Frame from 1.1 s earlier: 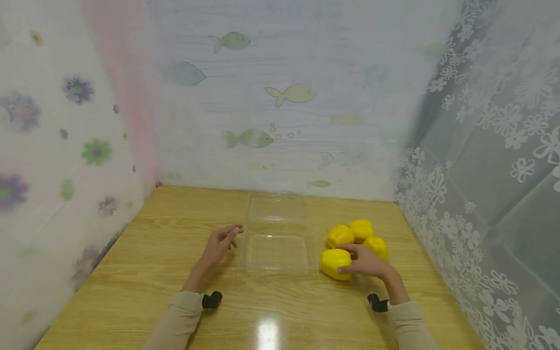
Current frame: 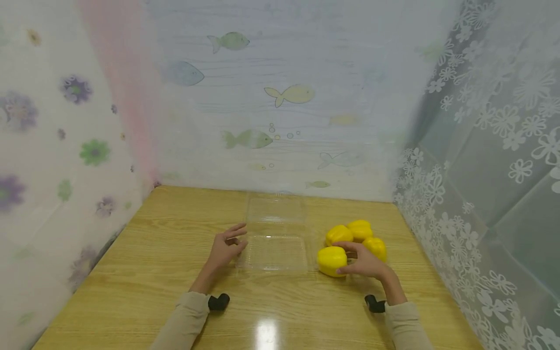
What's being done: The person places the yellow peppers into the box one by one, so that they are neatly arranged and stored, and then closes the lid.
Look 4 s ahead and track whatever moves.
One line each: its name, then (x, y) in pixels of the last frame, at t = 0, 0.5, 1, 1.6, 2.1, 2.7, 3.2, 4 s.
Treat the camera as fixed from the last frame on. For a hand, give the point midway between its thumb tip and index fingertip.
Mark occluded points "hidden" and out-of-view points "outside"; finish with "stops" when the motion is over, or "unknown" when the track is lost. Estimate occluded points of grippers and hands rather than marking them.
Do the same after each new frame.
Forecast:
yellow bell pepper: (333, 261) (330, 259) (331, 254) (332, 253) (333, 251) (333, 246) (327, 241) (310, 239)
right hand: (332, 257) (331, 254) (331, 250) (334, 249) (335, 247) (334, 243) (328, 238) (312, 236)

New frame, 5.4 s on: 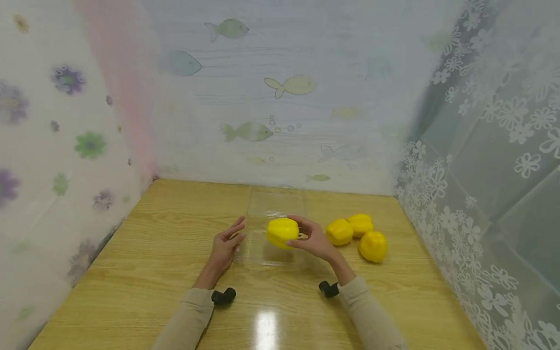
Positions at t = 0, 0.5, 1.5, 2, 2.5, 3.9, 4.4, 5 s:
yellow bell pepper: (283, 232) (277, 231) (267, 231) stops
right hand: (284, 229) (278, 225) (268, 228) (268, 228) (269, 227) (271, 226) (274, 225) (293, 216)

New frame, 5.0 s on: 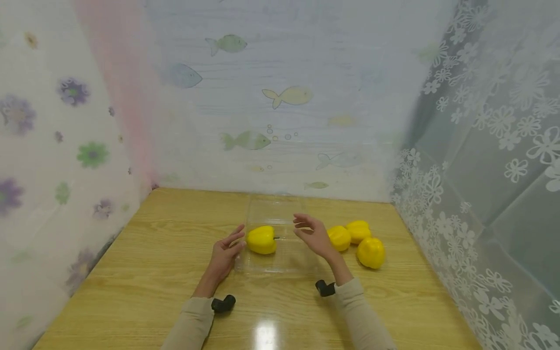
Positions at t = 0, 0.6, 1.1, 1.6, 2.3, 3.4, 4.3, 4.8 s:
yellow bell pepper: (339, 238) (339, 238) (339, 238) (335, 238) (331, 241) stops
right hand: (291, 222) (316, 220) (331, 224) (336, 228) (328, 232) stops

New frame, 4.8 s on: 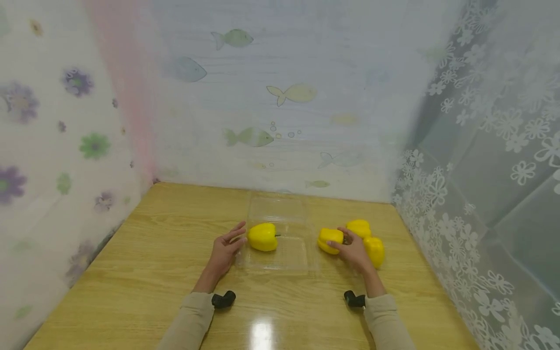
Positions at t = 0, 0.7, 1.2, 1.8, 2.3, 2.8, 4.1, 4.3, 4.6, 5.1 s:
yellow bell pepper: (331, 241) (330, 232) (327, 229) (316, 233) (310, 232) (305, 231) (301, 232) (299, 233) (295, 238) (294, 242)
right hand: (330, 234) (331, 227) (329, 226) (317, 229) (311, 228) (305, 227) (301, 226) (297, 228) (293, 232) (290, 236)

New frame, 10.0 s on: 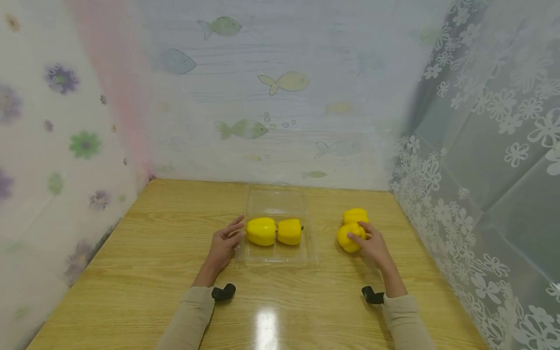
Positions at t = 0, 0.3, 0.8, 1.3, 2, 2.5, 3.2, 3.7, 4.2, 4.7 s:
yellow bell pepper: (352, 237) (347, 237) (340, 237) (336, 237) (328, 235) (327, 234) (326, 234) (325, 234) (328, 229) (332, 223)
right hand: (351, 228) (345, 228) (339, 234) (336, 234) (323, 231) (323, 229) (322, 229) (323, 230) (327, 224) (331, 219)

